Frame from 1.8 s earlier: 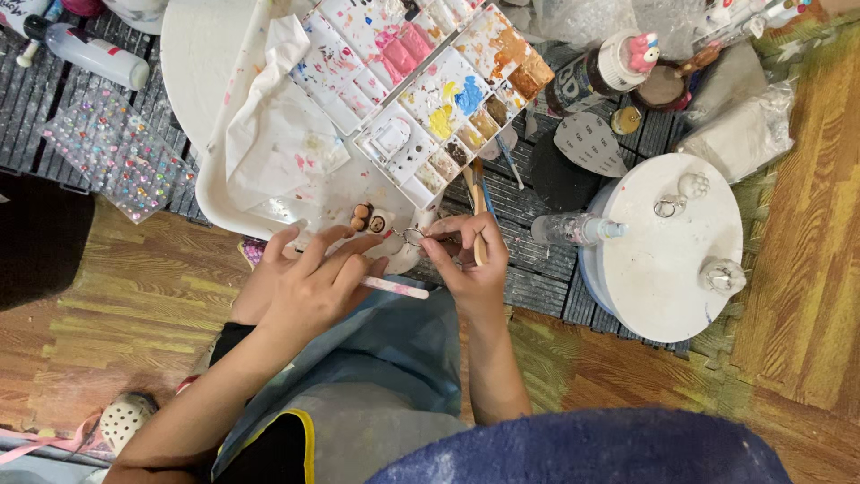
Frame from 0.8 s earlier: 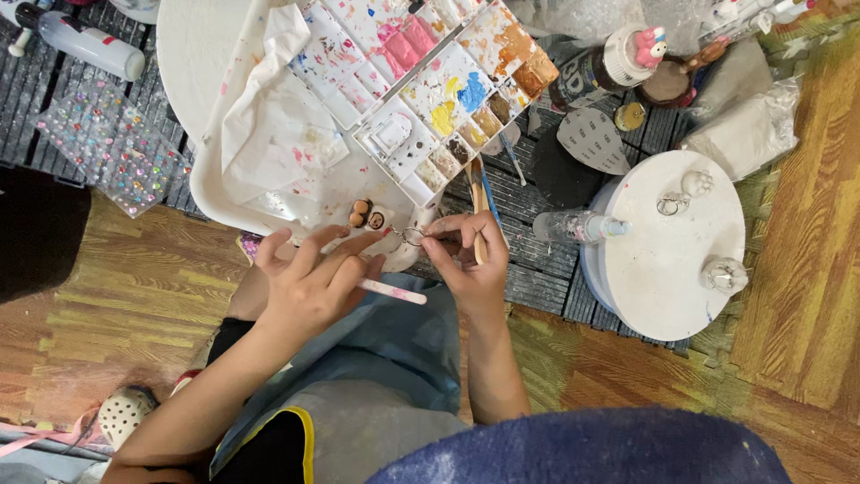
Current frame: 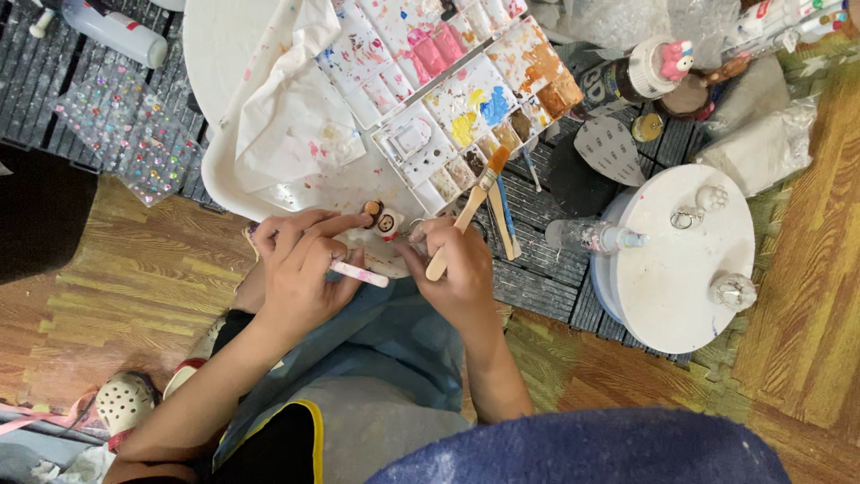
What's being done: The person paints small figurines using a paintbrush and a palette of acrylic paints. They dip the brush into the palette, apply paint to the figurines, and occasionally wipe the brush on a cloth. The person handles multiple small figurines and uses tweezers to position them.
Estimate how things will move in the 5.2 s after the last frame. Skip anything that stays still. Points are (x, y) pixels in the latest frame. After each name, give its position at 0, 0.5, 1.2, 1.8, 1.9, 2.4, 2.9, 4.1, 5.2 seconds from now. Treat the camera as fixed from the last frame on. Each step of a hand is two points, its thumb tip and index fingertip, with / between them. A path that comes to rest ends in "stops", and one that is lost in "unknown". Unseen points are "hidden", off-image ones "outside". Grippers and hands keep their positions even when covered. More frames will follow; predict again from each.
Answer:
flat wooden-handled paintbrush: (469, 211) (465, 207) (465, 203) (463, 201) (463, 201) (461, 204) (461, 203) (497, 245) (490, 240)
thin pink-and-white paintbrush: (332, 265) (329, 265) (329, 263) (328, 262) (328, 262) (329, 264) (329, 264) (309, 267) (331, 269)
left hand: (362, 247)/(340, 254) (361, 255)/(341, 257) (358, 255)/(339, 256) (359, 255)/(339, 255) (358, 254)/(339, 255) (359, 254)/(339, 257) (359, 254)/(340, 256) (342, 253)/(319, 259) (366, 254)/(334, 260)
right hand: (396, 248)/(433, 252) (391, 238)/(427, 240) (393, 238)/(430, 239) (392, 236)/(426, 231) (391, 238)/(427, 233) (397, 237)/(430, 239) (397, 234)/(431, 237) (556, 284)/(513, 266) (502, 265)/(502, 257)

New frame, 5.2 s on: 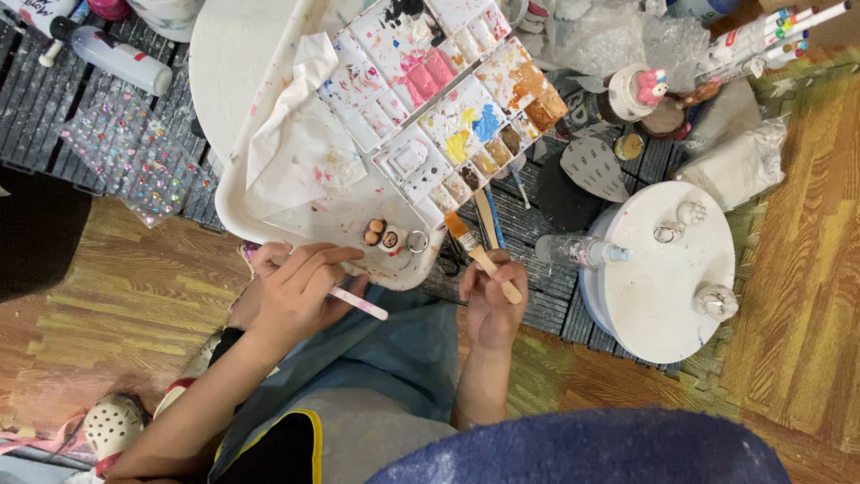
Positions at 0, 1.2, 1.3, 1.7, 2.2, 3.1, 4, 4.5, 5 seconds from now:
flat wooden-handled paintbrush: (484, 259) (424, 151) (424, 149) (396, 127) (394, 121) (393, 121) (410, 117) (486, 246) (460, 281)
right hand: (496, 284)/(496, 276) (423, 158)/(433, 149) (422, 153)/(432, 145) (390, 127)/(400, 121) (386, 120)/(392, 113) (385, 123)/(383, 115) (420, 121)/(424, 114) (515, 246)/(504, 243) (473, 284)/(469, 277)

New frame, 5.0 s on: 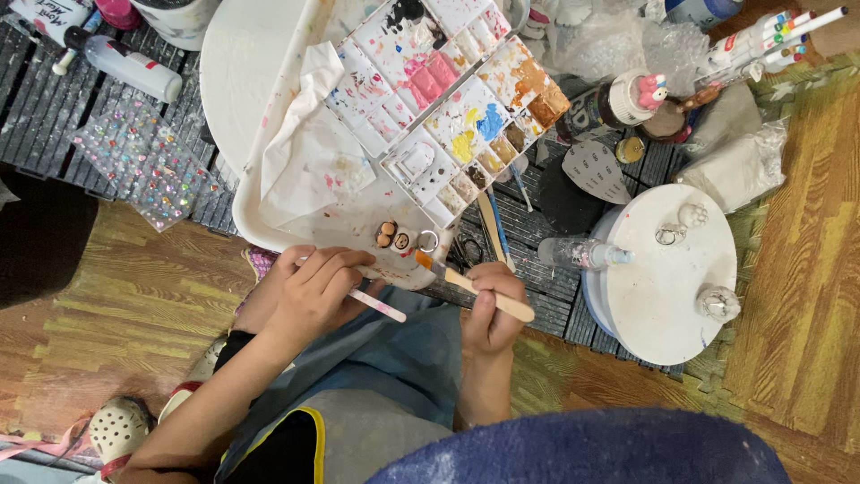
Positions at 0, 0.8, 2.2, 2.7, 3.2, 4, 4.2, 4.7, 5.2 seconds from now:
right hand: (486, 289)/(481, 282) (480, 296)/(477, 289) (484, 290)/(481, 282) (473, 292)/(473, 285) (483, 292)/(480, 283) (477, 291)/(475, 283) (482, 292)/(479, 284) (481, 293)/(478, 284) (494, 306)/(496, 294)

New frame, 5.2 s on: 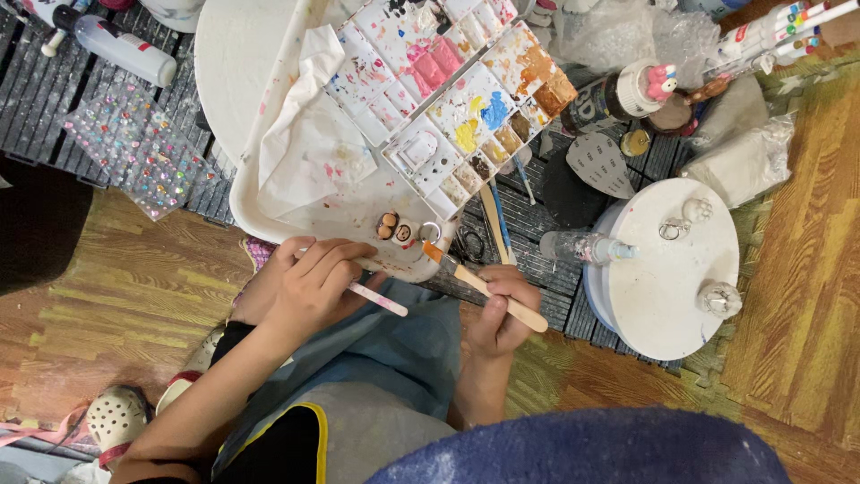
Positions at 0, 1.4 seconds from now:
flat wooden-handled paintbrush: (484, 286) (338, 260)
thin pink-and-white paintbrush: (351, 284) (477, 284)
left hand: (381, 271)/(351, 274) (340, 253)/(315, 241)
right hand: (495, 298)/(497, 287) (460, 265)/(470, 266)

